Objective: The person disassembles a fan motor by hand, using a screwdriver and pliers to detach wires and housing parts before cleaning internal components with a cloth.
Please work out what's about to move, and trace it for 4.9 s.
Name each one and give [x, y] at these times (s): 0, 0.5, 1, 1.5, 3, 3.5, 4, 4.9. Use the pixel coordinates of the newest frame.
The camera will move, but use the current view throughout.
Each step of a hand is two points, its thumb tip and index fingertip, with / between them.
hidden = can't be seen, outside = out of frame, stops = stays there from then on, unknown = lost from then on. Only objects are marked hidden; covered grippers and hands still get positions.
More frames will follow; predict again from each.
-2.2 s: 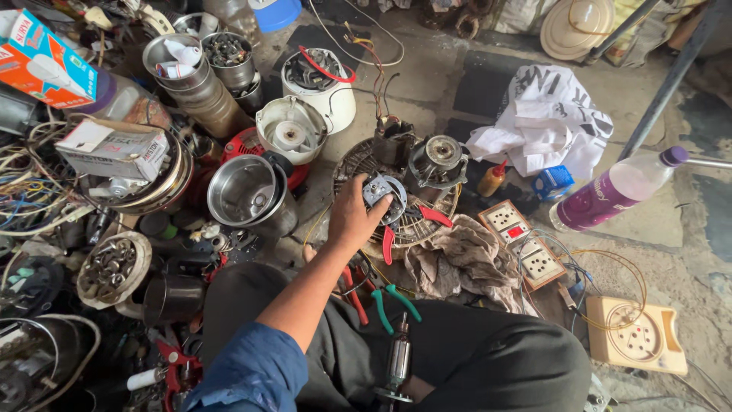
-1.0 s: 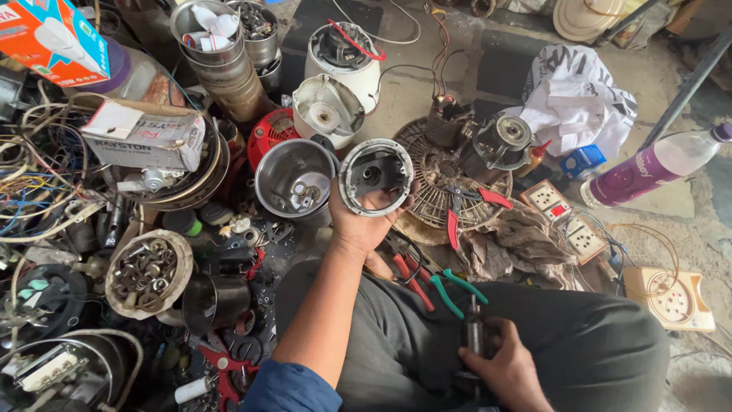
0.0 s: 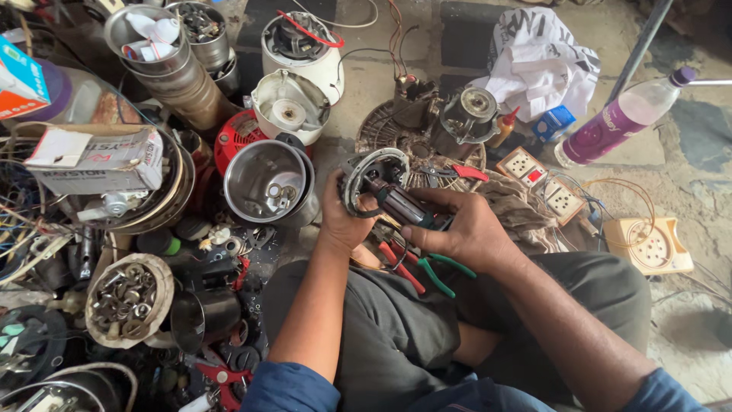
round grey metal motor end housing: [373, 182] [377, 183] [385, 184] [404, 169] [347, 151] [360, 163] stops
motor rotor with steel shaft: [403, 207] [408, 204] [409, 198] [424, 192] [502, 235] [499, 245] [500, 243] [490, 240]
left hand: [340, 169]/[368, 164] [369, 192]/[357, 171] [358, 164]/[382, 165] [305, 164]/[344, 163] [325, 155]/[364, 158] [336, 161]/[366, 174] [334, 160]/[362, 174] [324, 161]/[359, 164]
right hand: [408, 236]/[414, 193] [410, 235]/[418, 187] [416, 217]/[418, 188] [431, 209]/[432, 184] [511, 250]/[496, 232] [505, 234]/[489, 238] [516, 223]/[488, 230] [503, 228]/[481, 228]

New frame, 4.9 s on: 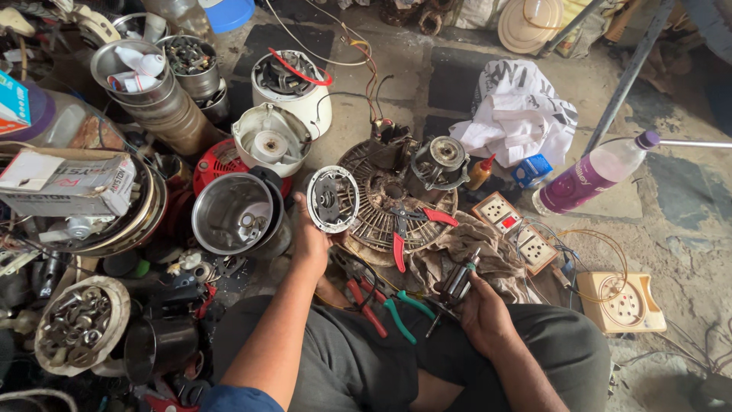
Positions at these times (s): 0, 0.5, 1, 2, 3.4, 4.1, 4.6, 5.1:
round grey metal motor end housing: [332, 199] [333, 201] [328, 200] [339, 208] [360, 212] [375, 220] [361, 204] [375, 216]
motor rotor with steel shaft: [457, 285] [455, 284] [454, 284] [417, 367] stops
dirty beige rag: [471, 254] [471, 254] [471, 254] [475, 255] [415, 230] [411, 255] [395, 229] [410, 232]
left hand: [295, 194]/[333, 198] [299, 195]/[328, 192] [300, 192]/[335, 188] [306, 194]/[338, 187] [325, 200]/[358, 190] [341, 206]/[364, 203] [327, 198]/[361, 188] [347, 207]/[377, 200]
right hand: [473, 272]/[452, 271] [472, 273]/[452, 267] [457, 277]/[451, 275] [489, 271]/[503, 262] [374, 246]/[366, 204] [387, 259]/[369, 241] [405, 216]/[412, 211] [372, 245]/[382, 211]

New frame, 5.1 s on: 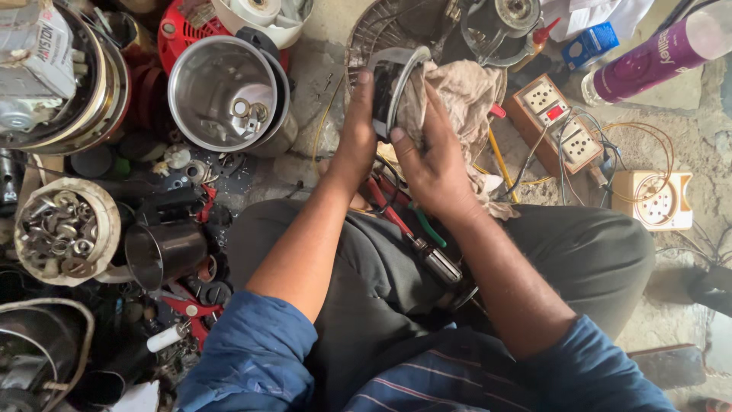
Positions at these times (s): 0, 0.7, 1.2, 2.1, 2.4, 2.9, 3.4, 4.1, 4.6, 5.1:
round grey metal motor end housing: [396, 92] [390, 89] [385, 93] [400, 95] [373, 79] [389, 88] [372, 81] [421, 86] [420, 77] [425, 70]
dirty beige rag: [460, 114] [466, 103] [449, 114] [464, 132] [464, 128] [453, 134] [467, 147] [459, 165] stops
left hand: [361, 77]/[397, 69] [363, 81]/[389, 75] [346, 79]/[379, 65] [400, 116]/[378, 77] [346, 87]/[370, 63] [341, 75]/[381, 59] [336, 69]/[362, 60] [440, 107]/[403, 48] [434, 111]/[409, 48] [420, 111]/[403, 53]
right hand: [398, 132]/[414, 83] [410, 149]/[406, 78] [432, 136]/[419, 116] [510, 91]/[494, 70] [508, 93]/[495, 69] [437, 111]/[435, 96] [541, 133]/[553, 109] [469, 139]/[476, 102] [466, 148]/[473, 110] [459, 135]/[475, 72]

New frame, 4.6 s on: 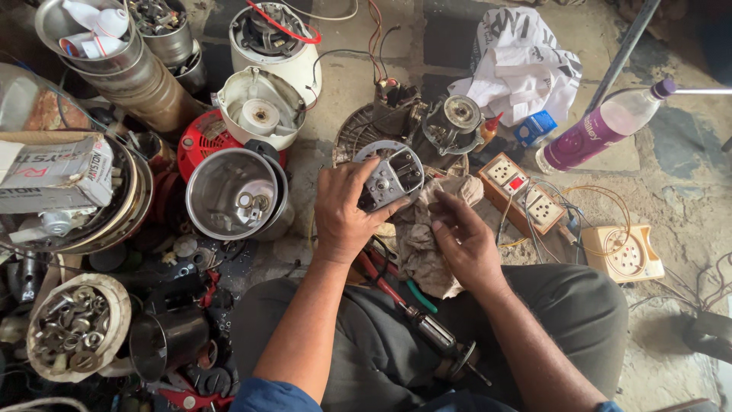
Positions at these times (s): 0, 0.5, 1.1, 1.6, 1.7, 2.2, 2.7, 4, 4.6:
round grey metal motor end housing: [388, 175] [391, 170] [389, 167] [383, 164] [383, 164] [314, 160] [328, 147] [278, 138] [256, 135]
dark motor stator with wires: [395, 109] [395, 109] [395, 109] [395, 109] [395, 109] [395, 109] [388, 97] [370, 153] [375, 145]
red-handled wire cutters: [444, 184] [444, 184] [444, 184] [444, 184] [444, 184] [436, 175] [442, 165] stops
left hand: [403, 198]/[375, 157] [392, 199]/[372, 161] [385, 200]/[377, 163] [384, 200]/[383, 162] [386, 200]/[383, 160] [288, 155]/[305, 147] [294, 151]/[316, 135] [258, 150]/[266, 141] [265, 149]/[216, 140]
right hand: [436, 224]/[438, 193] [425, 215]/[427, 170] [426, 216]/[427, 171] [422, 220]/[426, 170] [419, 221]/[420, 172] [446, 153]/[452, 111] [376, 100]/[385, 50] [362, 179]/[369, 118] [368, 167]/[378, 105]

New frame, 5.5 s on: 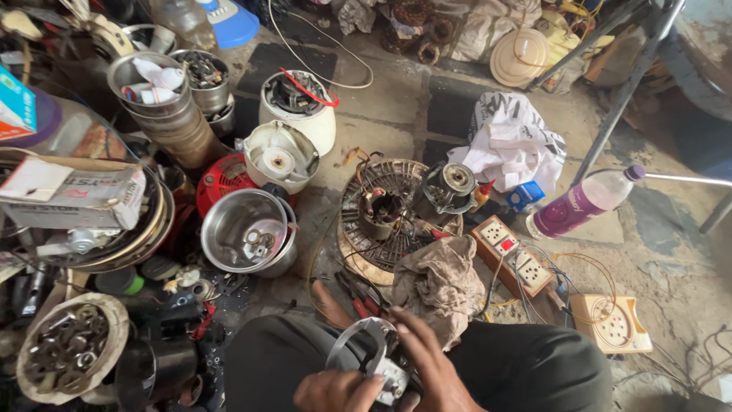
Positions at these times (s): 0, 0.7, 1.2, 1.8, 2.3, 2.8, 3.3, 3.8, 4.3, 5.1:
round grey metal motor end housing: [372, 359] [448, 200] [421, 169] [409, 163] [399, 186] [388, 149] [407, 119] [449, 139] [404, 141] [393, 167]
left hand: [403, 393]/[375, 371] [374, 167]/[362, 149] [383, 146]/[378, 131] [375, 142]/[386, 126] [407, 158]/[389, 120] [408, 168]/[411, 151] [395, 152]/[402, 149] [383, 144]/[390, 138] [384, 150]/[389, 135] [375, 179]/[367, 149]
right hand: [395, 377]/[406, 320] [429, 236]/[474, 173] [405, 208]/[452, 135] [397, 200]/[440, 124] [425, 215]/[404, 156] [395, 185]/[400, 108] [410, 157]/[429, 85] [437, 171]/[472, 109] [391, 184]/[426, 107] [393, 199]/[406, 135]

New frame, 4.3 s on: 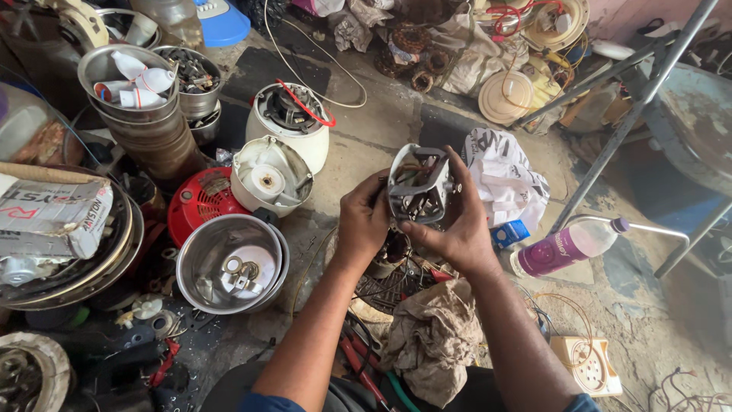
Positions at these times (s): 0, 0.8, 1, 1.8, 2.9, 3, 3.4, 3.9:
round grey metal motor end housing: [419, 185] [396, 207] [389, 215] [384, 232] [388, 232] stops
left hand: [390, 189]/[397, 173] [375, 217]/[367, 182] [338, 217]/[338, 172] [363, 190]/[358, 186] [385, 229]/[365, 208] stops
right hand: [404, 234]/[443, 150] [398, 246]/[412, 173] [389, 249]/[404, 175] [384, 265]/[392, 192] [398, 283]/[398, 268] [410, 260]/[414, 254] [440, 256]/[433, 259] [435, 258]/[434, 250]

